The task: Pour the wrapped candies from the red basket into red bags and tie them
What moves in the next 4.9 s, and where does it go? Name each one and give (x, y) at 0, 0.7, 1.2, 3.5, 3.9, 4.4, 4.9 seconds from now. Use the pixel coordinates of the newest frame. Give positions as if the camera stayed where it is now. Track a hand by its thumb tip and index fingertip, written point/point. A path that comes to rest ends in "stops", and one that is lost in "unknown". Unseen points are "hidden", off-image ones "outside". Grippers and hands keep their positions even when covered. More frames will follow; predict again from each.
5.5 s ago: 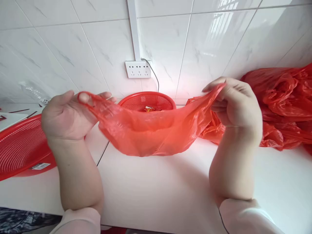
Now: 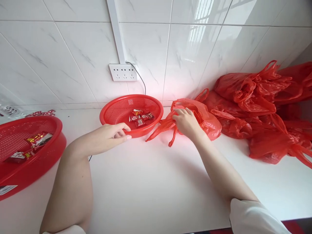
red plastic bag: (172, 125) (162, 143) (173, 151) (157, 162) (153, 165) (150, 162) (150, 159)
left hand: (131, 137)/(131, 133) (150, 145)/(154, 149) (162, 158)/(165, 160) (147, 163)/(144, 168) (140, 172)/(146, 166) (132, 171)/(143, 149) (129, 130)/(138, 136)
right hand: (178, 120)/(173, 121) (168, 133)/(166, 139) (173, 128)/(169, 129) (173, 159)/(175, 164) (170, 162)/(169, 166) (172, 166)/(157, 144) (169, 137)/(165, 137)

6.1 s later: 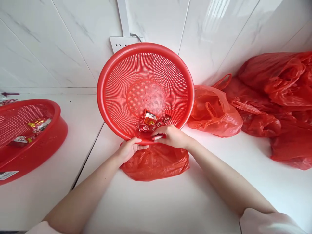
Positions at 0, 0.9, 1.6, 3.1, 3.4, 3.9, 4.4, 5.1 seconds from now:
red plastic basket: (146, 94) (149, 94) (152, 93) (152, 92) (154, 92) (154, 92) (156, 93) (156, 96)
dark red patterned candy: (157, 135) (160, 154) stops
dark red patterned candy: (159, 124) (159, 124) (159, 133) (131, 167) stops
dark red patterned candy: (166, 119) (166, 119) (166, 119) (166, 119) (163, 125) (167, 129) (166, 132) (165, 159)
red and gold candy packet: (150, 119) (150, 119) (150, 119) (150, 119) (150, 119) (150, 119) (150, 119) (151, 126)
right hand: (155, 142)/(152, 138) (152, 143)/(149, 129) (158, 133)/(156, 137) (154, 140)/(151, 140) (160, 130)/(160, 120) (166, 136)/(161, 130) (164, 127)/(164, 128) (154, 130)/(153, 125)

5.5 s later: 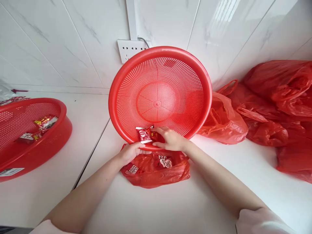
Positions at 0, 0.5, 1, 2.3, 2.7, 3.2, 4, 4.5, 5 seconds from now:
red plastic basket: (159, 99) (166, 101) (164, 100) stops
red and gold candy packet: (155, 135) (157, 142) (161, 119) (159, 124) (159, 127) (159, 129) (168, 116) (159, 164) (159, 164)
red and white candy packet: (144, 135) (144, 135) (144, 135) (144, 135) (144, 135) (144, 135) (144, 135) (153, 133) (160, 129)
right hand: (156, 144)/(152, 130) (160, 140)/(158, 138) (168, 120)/(167, 119) (166, 120)/(163, 123) (161, 130)/(160, 126) (159, 135)/(161, 131) (166, 122)/(166, 118) (157, 136)/(153, 130) (162, 127)/(159, 127)

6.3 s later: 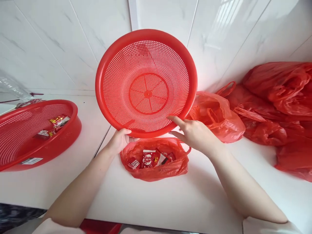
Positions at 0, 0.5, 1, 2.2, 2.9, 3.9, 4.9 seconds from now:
red plastic bag: (155, 161) (155, 161) (155, 161) (155, 161) (155, 161) (157, 152) (152, 146)
red plastic basket: (147, 86) (160, 68) (191, 59) outside (3, 140) stops
red plastic basket: (36, 133) (36, 133) (25, 130) hidden (136, 104) stops
left hand: (132, 130)/(137, 123) (109, 131)/(102, 119) (81, 131)/(60, 126) unknown
right hand: (172, 132)/(169, 119) (199, 109)/(208, 95) (220, 97)/(237, 80) (62, 146)/(67, 135) (82, 151)/(70, 126) (227, 93)/(223, 72) (173, 123)/(170, 110)

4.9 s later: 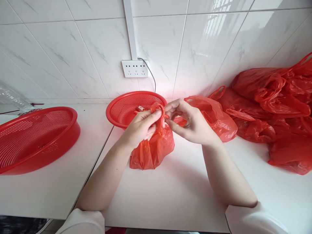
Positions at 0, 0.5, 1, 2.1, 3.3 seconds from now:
red plastic bag: (153, 143) (148, 142) (159, 139) (176, 144) hidden
left hand: (161, 110)/(163, 126) (145, 100)/(156, 98) (166, 132)/(169, 108) (147, 131)/(140, 138) (147, 129)/(147, 125)
right hand: (170, 124)/(166, 113) (171, 136)/(168, 138) (166, 111)/(158, 107) (204, 111)/(204, 122) (236, 118)/(232, 118)

